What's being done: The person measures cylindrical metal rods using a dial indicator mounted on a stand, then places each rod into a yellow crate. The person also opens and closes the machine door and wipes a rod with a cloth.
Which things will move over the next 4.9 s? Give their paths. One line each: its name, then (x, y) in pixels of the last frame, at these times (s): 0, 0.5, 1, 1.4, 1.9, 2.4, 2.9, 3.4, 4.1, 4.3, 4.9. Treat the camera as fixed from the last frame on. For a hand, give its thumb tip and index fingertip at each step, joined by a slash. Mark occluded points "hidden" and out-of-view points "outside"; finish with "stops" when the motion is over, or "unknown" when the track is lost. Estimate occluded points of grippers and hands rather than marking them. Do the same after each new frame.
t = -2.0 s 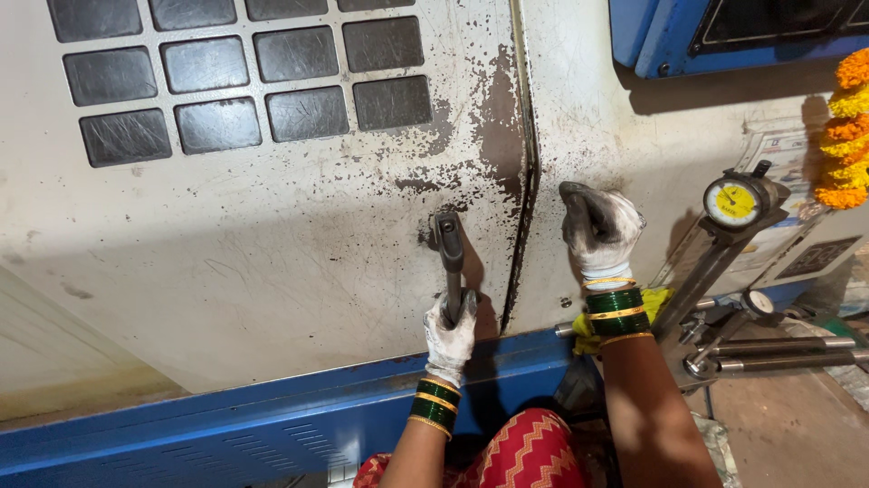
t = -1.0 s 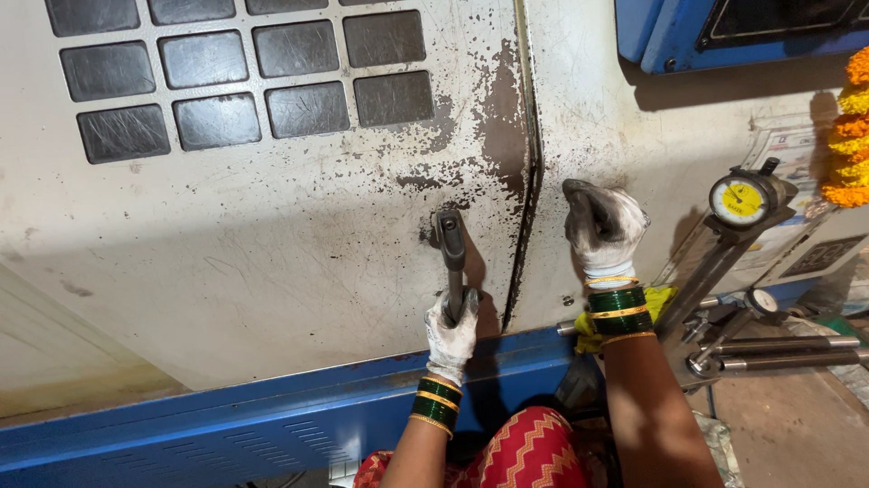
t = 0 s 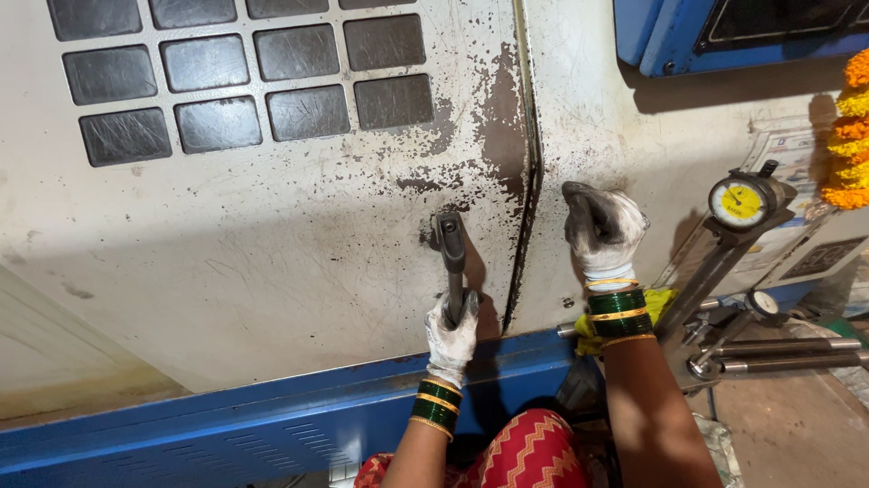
white sliding machine door with window grid and black handle: (278, 194) (278, 194) (276, 192) (275, 195) (274, 197) (279, 198) (252, 207) (132, 223) outside outside outside
left hand: (476, 292)/(475, 292) (477, 292)/(475, 289) (476, 292)/(476, 291) (475, 293)/(474, 291) (475, 294)/(474, 292) (476, 290)/(475, 290) (449, 291)/(450, 291) (361, 304)/(359, 299) (219, 332)/(213, 322) (200, 331)/(194, 321) (174, 327)/(169, 320)
right hand: (577, 192)/(572, 185) (578, 192)/(571, 184) (580, 193)/(571, 184) (578, 196)/(569, 187) (576, 196)/(569, 188) (579, 194)/(571, 188) (582, 197)/(575, 191) (579, 194)/(574, 186) (601, 199)/(564, 190) (546, 180)/(533, 164) (309, 155)/(320, 147)

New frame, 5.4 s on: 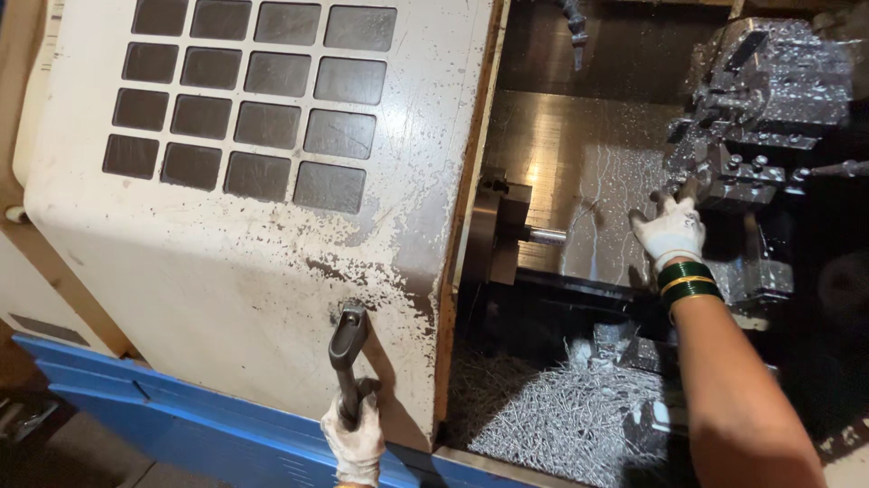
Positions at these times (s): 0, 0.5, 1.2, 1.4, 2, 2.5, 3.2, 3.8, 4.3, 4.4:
white sliding machine door with window grid and black handle: (209, 244) (213, 245) (207, 249) (206, 252) (210, 253) (194, 262) (254, 278) (340, 307) (331, 314) (328, 311)
cylindrical metal rod with machined end: (543, 236) (543, 236) (544, 237) (549, 238) (604, 256) (687, 358) outside outside outside outside
left hand: (372, 390)/(371, 379) (371, 388)/(371, 378) (372, 391)/(369, 381) (371, 391)/(368, 380) (375, 392)/(370, 383) (371, 398)/(372, 393) (368, 411)/(370, 402) (381, 404)/(376, 397) (378, 409)/(366, 399) (378, 412)/(377, 400)
right hand: (623, 214)/(651, 189) (609, 211)/(606, 200) (547, 219)/(541, 222) (556, 211)/(544, 225) (646, 230)/(627, 239) (677, 349)/(698, 344) outside outside outside outside

